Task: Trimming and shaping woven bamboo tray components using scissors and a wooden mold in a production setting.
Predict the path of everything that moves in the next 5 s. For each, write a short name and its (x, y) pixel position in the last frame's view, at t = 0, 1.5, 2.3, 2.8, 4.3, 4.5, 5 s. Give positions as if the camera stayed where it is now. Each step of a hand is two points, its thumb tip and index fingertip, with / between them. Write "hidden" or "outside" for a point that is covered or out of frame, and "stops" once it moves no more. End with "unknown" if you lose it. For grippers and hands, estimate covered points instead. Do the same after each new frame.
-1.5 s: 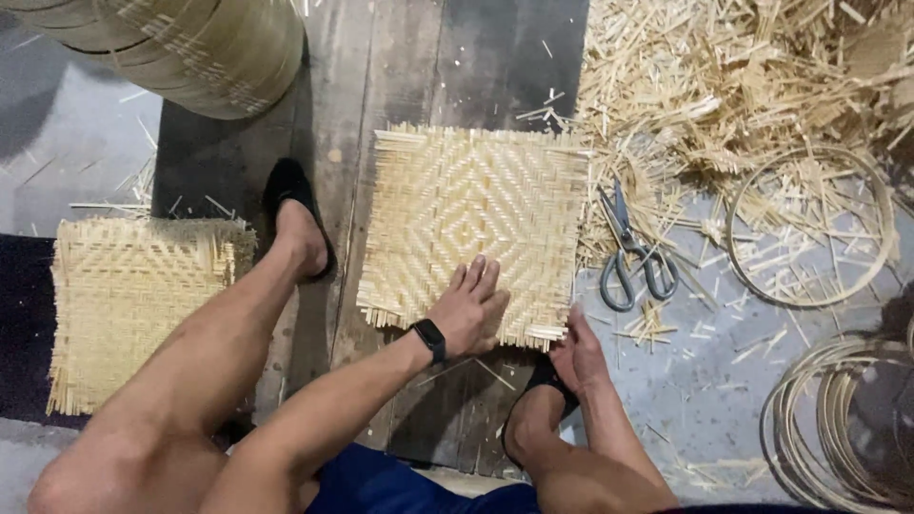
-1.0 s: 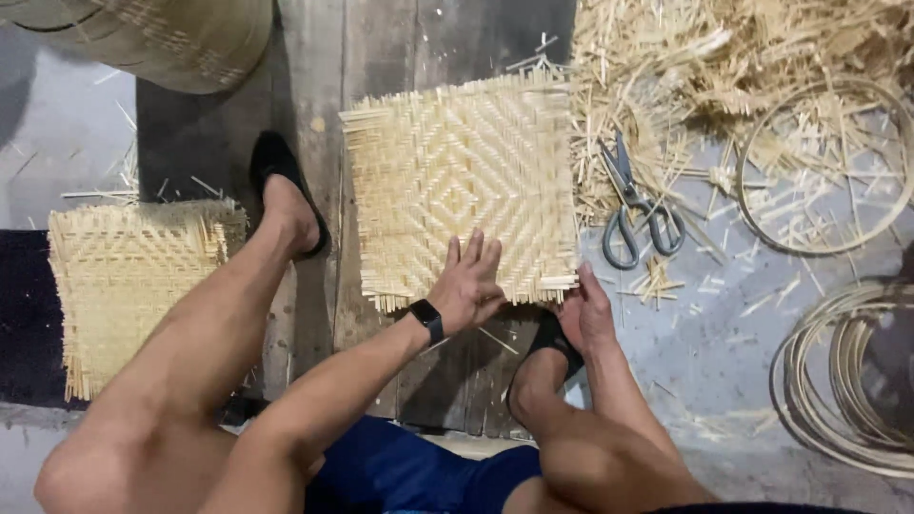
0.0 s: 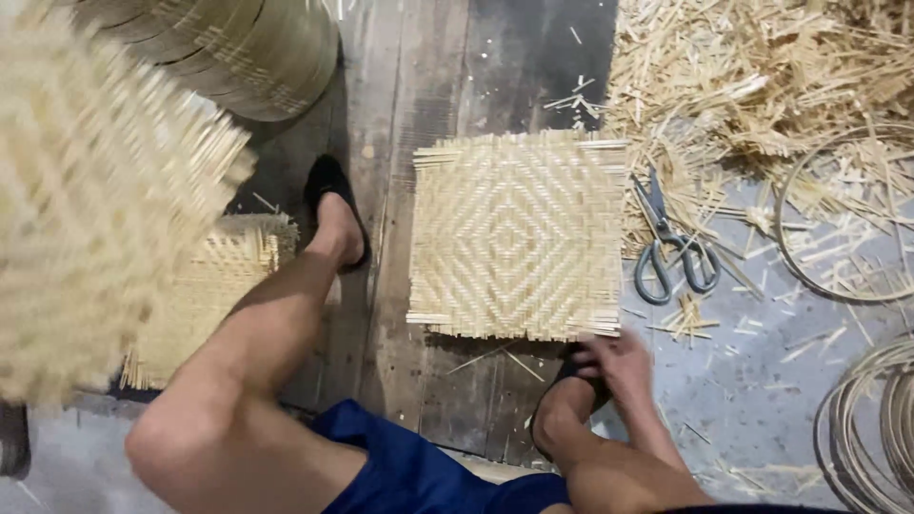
square woven bamboo mat: (93, 207) (194, 292) stops
diamond-pattern woven bamboo mat: (517, 236) (556, 204) (511, 220) (499, 225) (507, 227) stops
thin bamboo hoop: (860, 214) (860, 214) (860, 214) (860, 214) (586, 261) (617, 257) (620, 337)
left hand: (247, 168)/(249, 167) (453, 245)/(453, 238) (427, 231)/(419, 225) (424, 227)/(413, 225) (472, 176)/(458, 209) (486, 170)/(489, 206) (516, 160)/(506, 240)
right hand: (590, 335)/(603, 325) (497, 275)/(502, 238) (487, 271)/(498, 226) (721, 234)/(758, 223) (695, 186)/(703, 217) (691, 177)/(700, 184) (516, 227)/(570, 233)

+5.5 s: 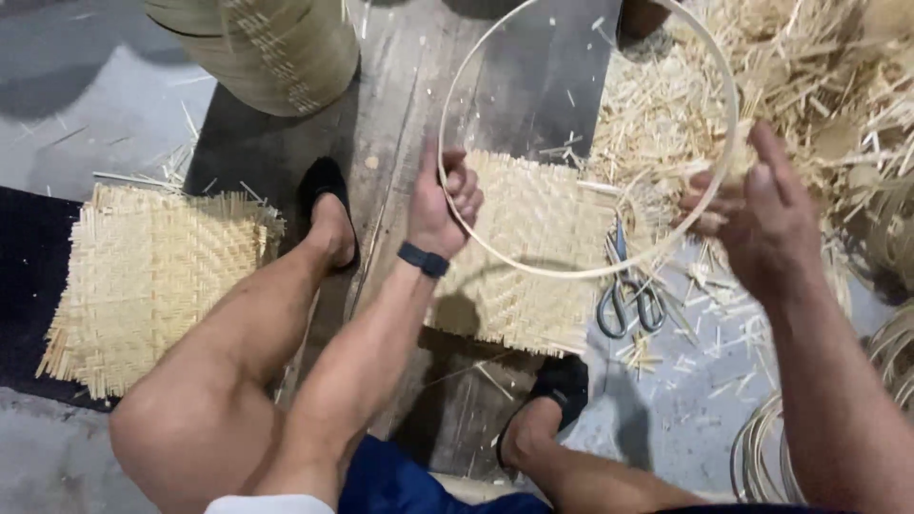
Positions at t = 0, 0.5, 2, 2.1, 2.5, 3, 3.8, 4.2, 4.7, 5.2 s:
diamond-pattern woven bamboo mat: (521, 254) (521, 254) (521, 254) (521, 254) (521, 254) (516, 226) (508, 234) (499, 245) (508, 224) (509, 261)
thin bamboo hoop: (588, 128) (560, 212) (514, 255) (511, 248) (512, 256) (508, 252) (506, 243) (499, 249) (508, 224) (509, 261)
left hand: (442, 146)/(477, 167) (435, 146)/(444, 169) (433, 241)/(430, 228) (431, 240)/(429, 228) (434, 228)/(435, 218) (516, 170)/(518, 169) (520, 159)/(515, 161) (474, 174)/(463, 190) (423, 172)/(421, 178) (446, 207)/(453, 225)
right hand: (746, 165)/(743, 128) (679, 203)/(672, 166) (586, 259)/(592, 258) (586, 258)/(592, 258) (579, 260)/(592, 252) (468, 286)/(471, 263) (568, 185)/(563, 207) (573, 195)/(567, 226) (672, 221)/(689, 231) (582, 270)/(579, 276)

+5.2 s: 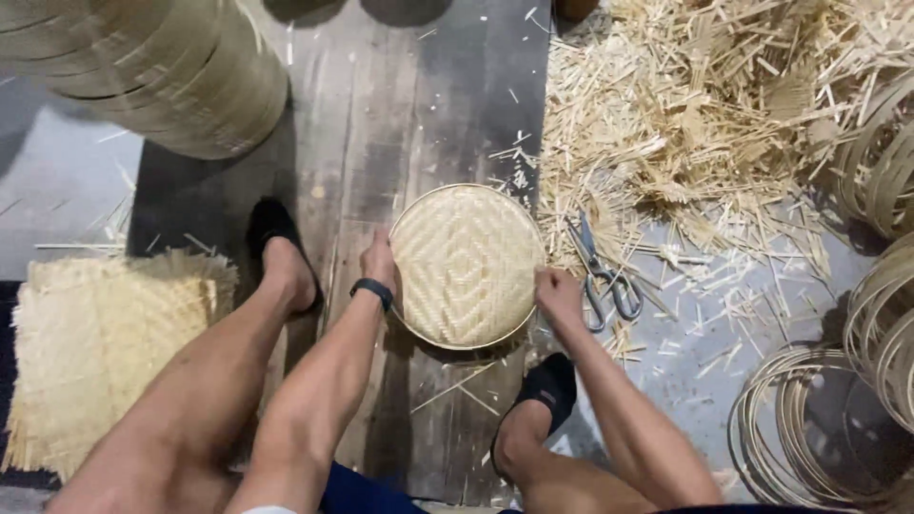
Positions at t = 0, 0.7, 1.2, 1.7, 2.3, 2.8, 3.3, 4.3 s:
large metal scissors: (600, 274) (590, 266) (599, 291) (564, 273) (549, 260) (559, 268) (563, 279) (561, 278)
left hand: (386, 221)/(399, 238) (442, 230)/(403, 226) (509, 274)/(491, 226) (507, 282)/(495, 231) (481, 322)/(508, 267) (460, 333)/(507, 294) (515, 306)/(481, 256) (510, 320)/(487, 262)
right hand: (538, 268)/(538, 273) (590, 305)/(618, 294) (578, 333)/(601, 332) (562, 290)/(586, 282) (555, 274)/(583, 266) (568, 288)/(584, 282) (557, 299)/(590, 298) (563, 294)/(583, 287)

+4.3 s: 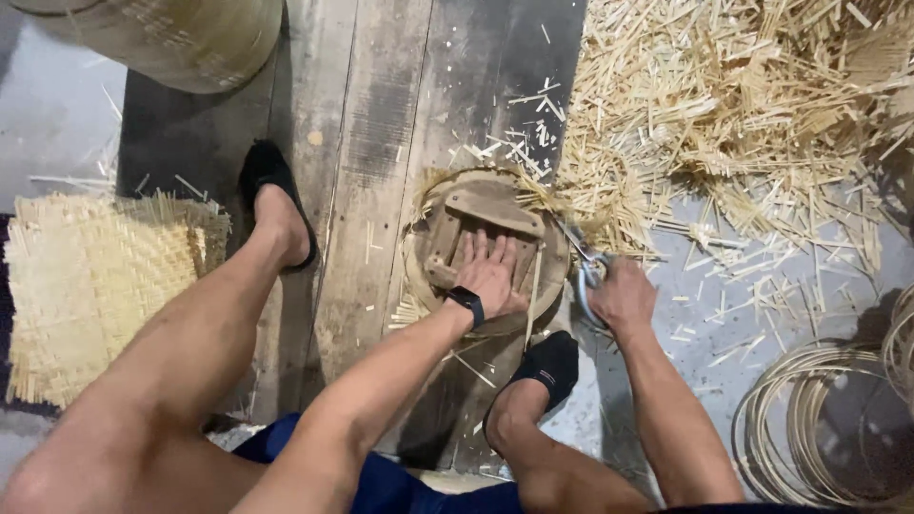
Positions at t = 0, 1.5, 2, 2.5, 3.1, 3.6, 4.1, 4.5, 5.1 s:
diamond-pattern woven bamboo mat: (486, 253) (476, 256) (477, 254) (473, 248) (473, 248) (472, 261) (476, 261) (471, 262) (465, 261)
round wooden mold: (487, 253) (476, 256) (479, 254) (475, 251) (473, 250) (472, 261) (476, 261) (471, 262) (465, 261)
thin bamboo hoop: (487, 253) (476, 256) (479, 256) (475, 251) (473, 250) (472, 261) (476, 261) (471, 262) (465, 261)
large metal scissors: (584, 257) (572, 245) (569, 234) (570, 244) (578, 253) (570, 244) (566, 224) (560, 228) (600, 333)
left hand: (527, 299)/(505, 235) (529, 284)/(499, 207) (510, 311)/(521, 231) (491, 317)/(527, 249) (534, 283)/(491, 230) (517, 314)/(498, 252) (485, 331)/(500, 269) (452, 329)/(495, 282) (457, 322)/(490, 284)
right hand: (585, 273)/(607, 268) (577, 271)/(610, 258) (578, 254)/(603, 248) (571, 266)/(599, 266) (576, 272)/(599, 255) (587, 269)/(606, 249) (596, 247)/(602, 249) (561, 250)/(595, 234) (615, 353)/(616, 352)

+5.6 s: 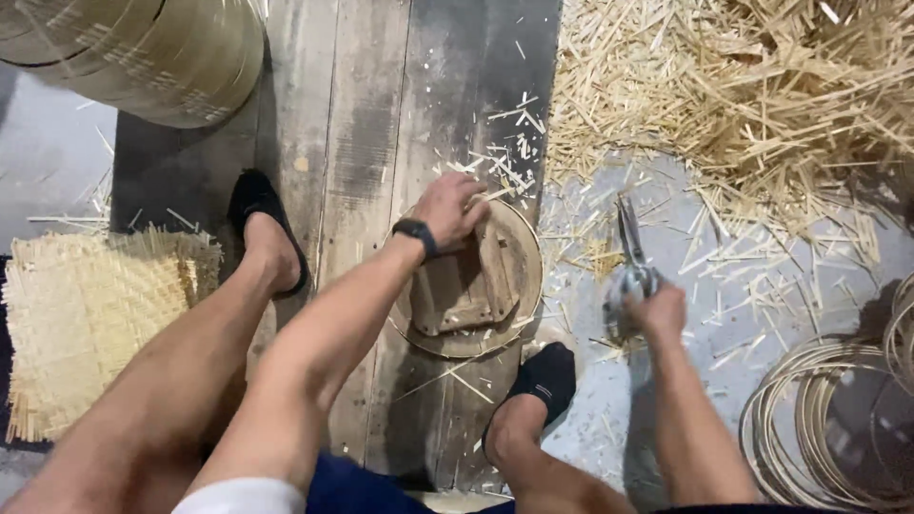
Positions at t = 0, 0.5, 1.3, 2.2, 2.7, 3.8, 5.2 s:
diamond-pattern woven bamboo mat: (464, 278) (467, 272) (464, 273) (470, 249) (511, 215) (461, 218) hidden
round wooden mold: (466, 278) (469, 273) (464, 273) (469, 250) (519, 246) hidden (380, 267)
thin bamboo hoop: (464, 278) (467, 272) (464, 273) (470, 249) (514, 218) (461, 218) hidden
left hand: (485, 202)/(483, 185) (520, 212)/(510, 203) (405, 221)/(400, 218) (427, 296)/(426, 293) (467, 270)/(457, 225) (499, 258)/(492, 250) unknown
right hand: (624, 295)/(647, 281) (539, 279)/(541, 283) (538, 303)/(537, 300) (531, 282)/(557, 267) (548, 225)/(509, 205) (529, 331)/(526, 333) (570, 317)/(562, 318)

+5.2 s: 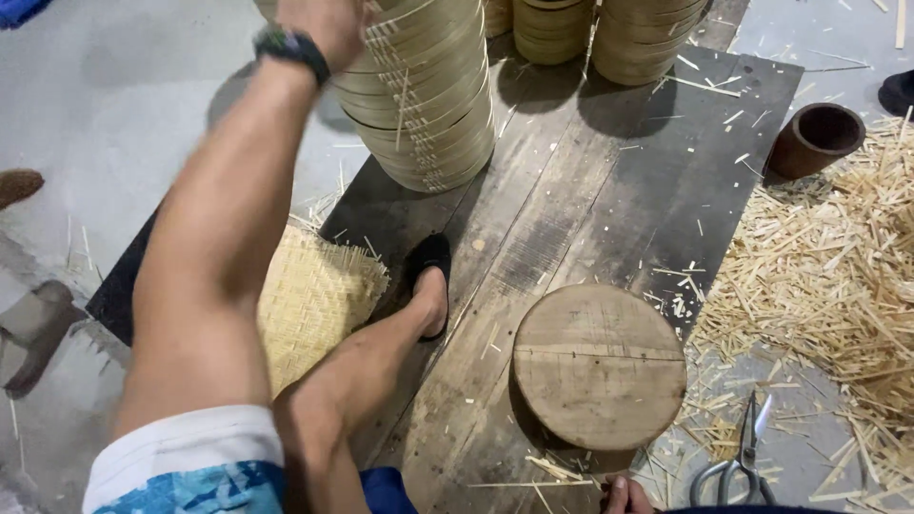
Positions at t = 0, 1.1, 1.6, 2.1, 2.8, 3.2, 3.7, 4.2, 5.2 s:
square woven bamboo mat: (314, 300) (607, 389) (589, 367) (631, 383) (592, 362) (573, 348) (568, 335) (577, 350) (601, 372)
right hand: (624, 479)/(613, 478) (682, 441)/(669, 440) (648, 415)/(678, 420) (564, 405)/(583, 373) (670, 453)/(701, 437) outside outside outside outside

